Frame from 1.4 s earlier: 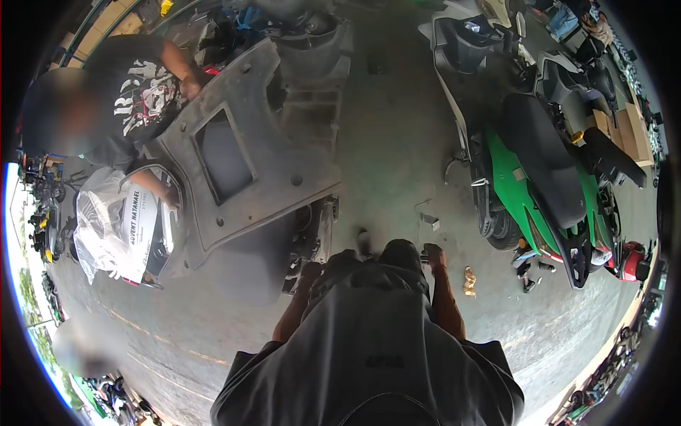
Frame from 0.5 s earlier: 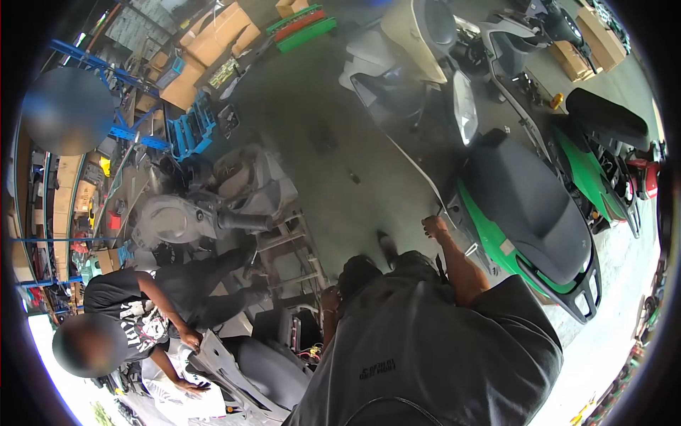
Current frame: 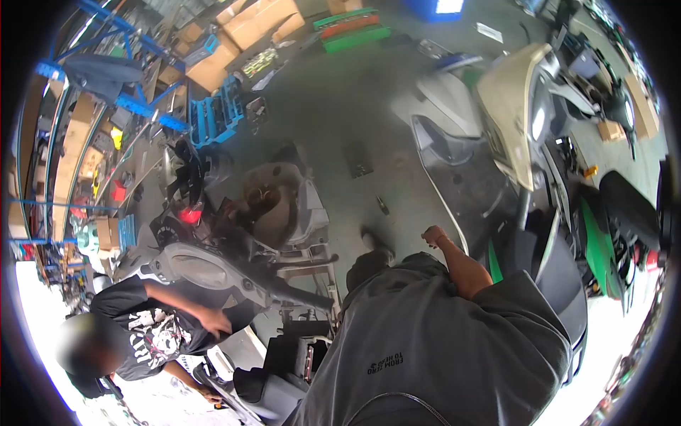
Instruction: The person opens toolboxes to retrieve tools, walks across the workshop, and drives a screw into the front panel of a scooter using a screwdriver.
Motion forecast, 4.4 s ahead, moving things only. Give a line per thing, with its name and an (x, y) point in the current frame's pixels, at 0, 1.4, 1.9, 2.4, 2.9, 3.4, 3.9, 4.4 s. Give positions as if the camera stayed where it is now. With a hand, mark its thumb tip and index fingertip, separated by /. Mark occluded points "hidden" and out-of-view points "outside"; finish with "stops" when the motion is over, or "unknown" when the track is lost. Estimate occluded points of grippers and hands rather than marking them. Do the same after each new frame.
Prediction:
green-handled screwdriver: hidden hidden (296, 21) (312, 15) (315, 20) (327, 32) stops
left hand: (345, 302)/(346, 300) (307, 103)/(302, 107) (307, 17)/(301, 21) (319, 11)/(313, 18) (319, 17)/(313, 23) (330, 32)/(328, 32) stops
right hand: (421, 236)/(424, 239) (402, 73)/(403, 78) (382, 49)/(383, 53) (393, 3)/(395, 7) outside/(352, 0) (342, 19)/(340, 15) (336, 9)/(336, 9) (333, 7)/(334, 7)

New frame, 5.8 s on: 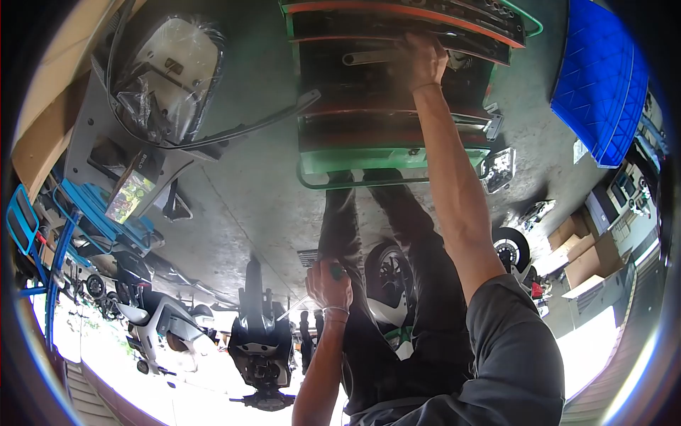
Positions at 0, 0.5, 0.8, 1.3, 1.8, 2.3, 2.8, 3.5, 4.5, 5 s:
green-handled screwdriver: (336, 272) (334, 271) (335, 271) (336, 271) (335, 272) (332, 272) (339, 272) (340, 286) (282, 371) (265, 365)
green cantilever toolbox: (396, 87) (396, 87) (396, 87) (396, 87) (396, 87) (398, 82) (397, 80) (277, 379) stops
small metal screwdriver bit: hidden hidden hidden hidden hidden hidden hidden hidden (240, 365) (163, 342)
left hand: (337, 269)/(335, 265) (335, 268)/(333, 264) (336, 268)/(333, 263) (337, 269)/(333, 263) (336, 268)/(332, 264) (333, 267)/(331, 266) (339, 272)/(336, 269) (346, 286)/(336, 279) (282, 377)/(282, 366) (284, 363)/(290, 354)
right hand: (414, 36)/(414, 33) (378, 23)/(381, 19) (366, 30)/(372, 26) (367, 23)/(379, 25) (420, 42)/(411, 35) outside (406, 4)/outside (396, 111)/(421, 90) (235, 361)/(251, 366) (164, 339)/(167, 344)

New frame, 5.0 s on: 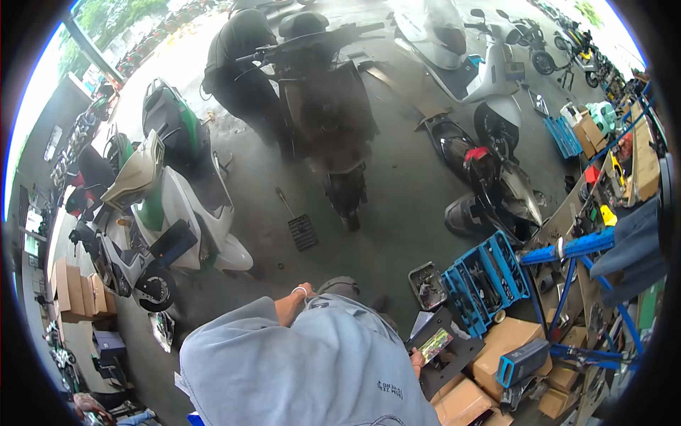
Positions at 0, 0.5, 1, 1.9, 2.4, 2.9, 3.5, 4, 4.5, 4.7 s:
green-handled screwdriver: (332, 252) (346, 213) (358, 179) hidden hidden hidden (334, 27) (308, 11) outside outside
small metal screwdriver bit: (415, 350) (463, 256) (459, 184) (446, 75) (425, 59) (400, 42) (367, 19) (329, 10) outside outside
left hand: (317, 297)/(312, 290) (347, 254)/(339, 254) (360, 182)/(358, 182) (394, 108)/(389, 115) (378, 90)/(374, 95) (368, 72)/(365, 78) (337, 24)/(334, 29) (311, 8)/(308, 13) outside outside
right hand: (415, 348)/(412, 352) (462, 253)/(459, 256) (458, 182)/(457, 186) (446, 74)/(446, 77) (423, 58)/(424, 61) (400, 41)/(401, 44) (366, 18)/(367, 20) (329, 8)/(328, 10) outside outside

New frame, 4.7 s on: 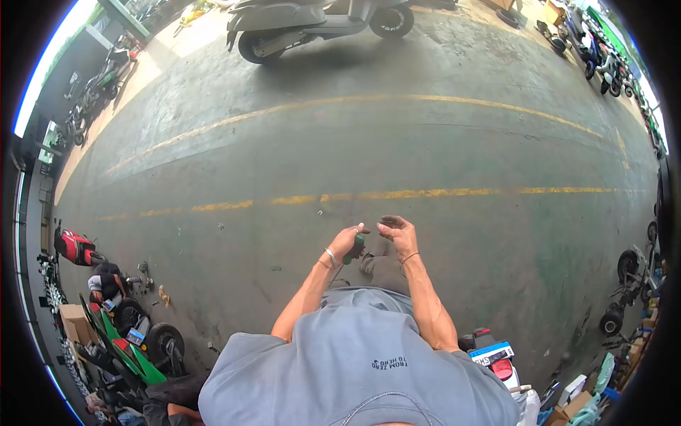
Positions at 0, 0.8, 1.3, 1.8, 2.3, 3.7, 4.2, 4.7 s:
green-handled screwdriver: (356, 245) (506, 71) (558, 79) (582, 86) (606, 82) (610, 97) (615, 105) (626, 110)
small metal screwdriver bit: (380, 225) (508, 62) (565, 80) (586, 79) (608, 84) hidden (636, 129) hidden
left hand: (361, 224)/(369, 234) (506, 61)/(508, 68) (562, 78)/(560, 82) (583, 83)/(582, 86) (608, 82)/(607, 85) (611, 98)/(611, 99) (616, 105)/(615, 104) (627, 110)/(625, 109)
right hand: (380, 229)/(382, 223) (510, 65)/(511, 65) (567, 78)/(563, 79) (588, 82)/(586, 84) (609, 85)/(608, 85) (618, 135)/(617, 136) (637, 129)/(636, 129) (633, 135)/(632, 137)

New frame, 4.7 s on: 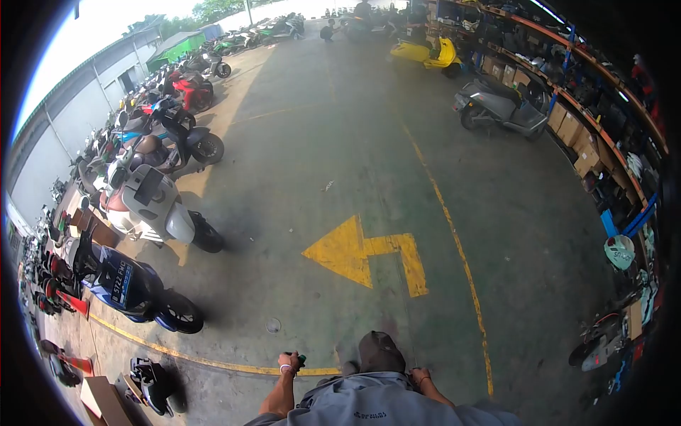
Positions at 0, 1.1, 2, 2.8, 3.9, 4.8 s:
green-handled screwdriver: (300, 361) (305, 168) (319, 102) (325, 68) (331, 50) (336, 43)
left hand: (297, 353)/(295, 359) (308, 163)/(306, 167) (320, 100)/(318, 103) (326, 66)/(325, 68) (332, 49)/(331, 50) (337, 42)/(336, 43)
right hand: (410, 371)/(413, 374) (382, 180)/(385, 183) (362, 82)/(364, 84) (359, 72)/(360, 74) (356, 51)/(357, 52) (359, 43)/(359, 43)

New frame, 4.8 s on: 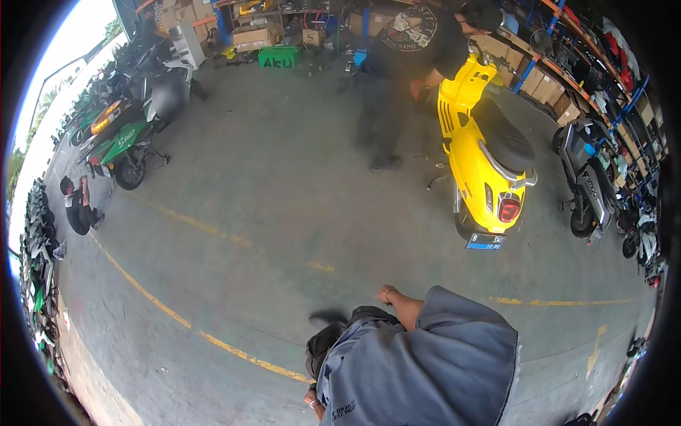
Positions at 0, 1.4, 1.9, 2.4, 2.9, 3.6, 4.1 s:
green-handled screwdriver: (314, 390) (113, 247) (101, 233) (91, 221) (74, 204) (68, 191) (66, 193)
left hand: (307, 384)/(314, 389) (110, 246)/(114, 249) (99, 232)/(102, 236) (89, 220)/(91, 225) (73, 202)/(74, 205) (68, 189)/(69, 192) (66, 192)/(67, 195)
right hand: (375, 296)/(380, 299) (143, 194)/(148, 194) (122, 185)/(125, 185) (101, 176)/(103, 176) (100, 177)/(102, 178) (88, 168)/(90, 169) (87, 167)/(88, 169)

